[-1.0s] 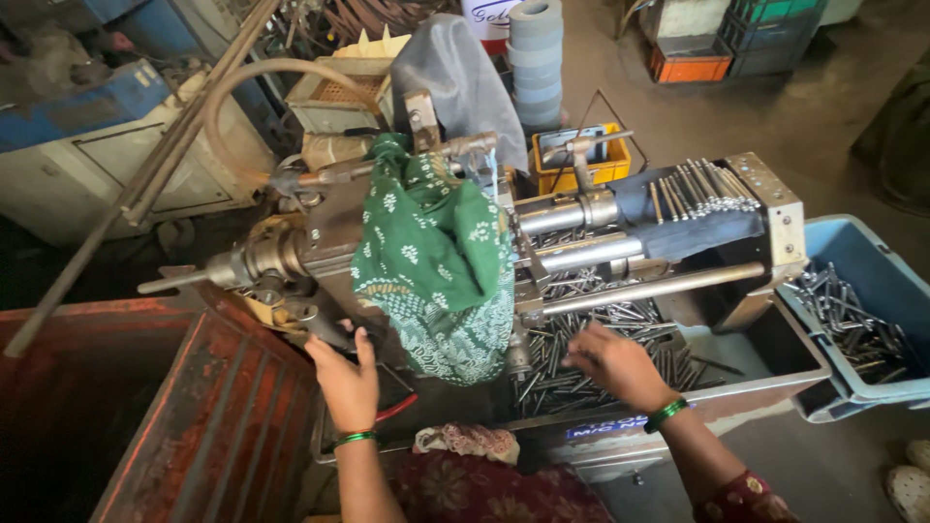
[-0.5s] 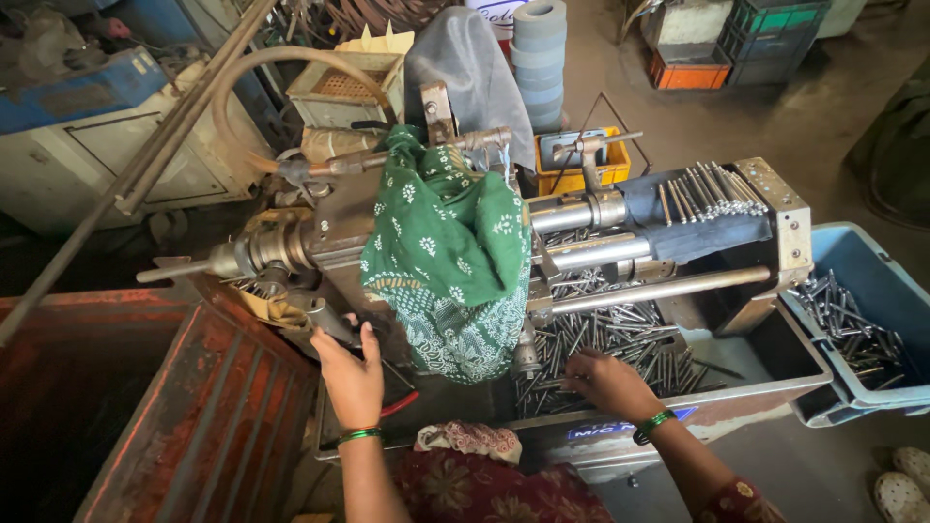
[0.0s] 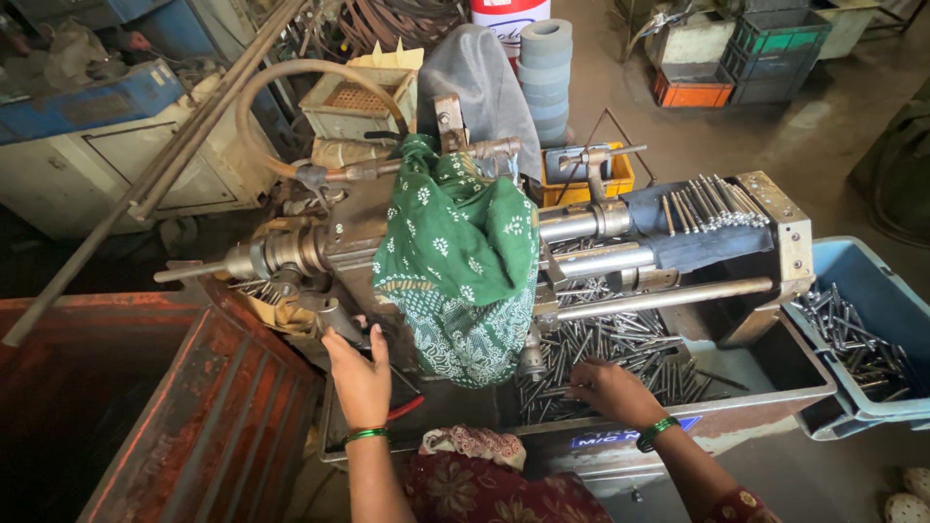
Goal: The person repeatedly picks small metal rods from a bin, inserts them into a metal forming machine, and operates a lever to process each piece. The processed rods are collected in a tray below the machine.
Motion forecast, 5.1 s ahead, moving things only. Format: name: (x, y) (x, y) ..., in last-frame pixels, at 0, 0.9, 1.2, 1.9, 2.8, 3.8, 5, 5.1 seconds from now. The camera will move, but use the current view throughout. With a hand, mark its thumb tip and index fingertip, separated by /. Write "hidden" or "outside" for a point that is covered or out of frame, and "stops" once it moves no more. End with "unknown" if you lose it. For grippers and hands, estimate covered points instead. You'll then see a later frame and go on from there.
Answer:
small metal rod: hidden (561, 389) (558, 390) (558, 391) (595, 304) (514, 206) hidden hidden
right hand: (571, 392)/(578, 384) (571, 393)/(578, 385) (571, 394)/(578, 386) (570, 394)/(576, 386) (605, 305)/(604, 301) (517, 207)/(523, 217) (546, 208)/(537, 203) (554, 205)/(532, 206)

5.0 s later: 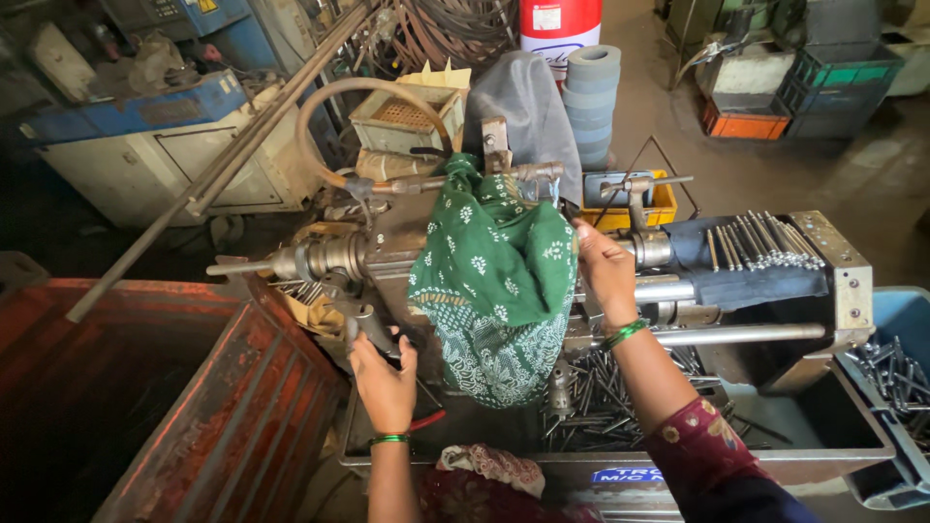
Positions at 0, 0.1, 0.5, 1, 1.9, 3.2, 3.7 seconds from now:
right hand: (582, 232)/(573, 227) (592, 229)/(568, 228) (599, 240)/(554, 238) (603, 248)/(560, 244) (600, 250)/(557, 247) (601, 249)/(559, 248) (599, 258)/(600, 233)

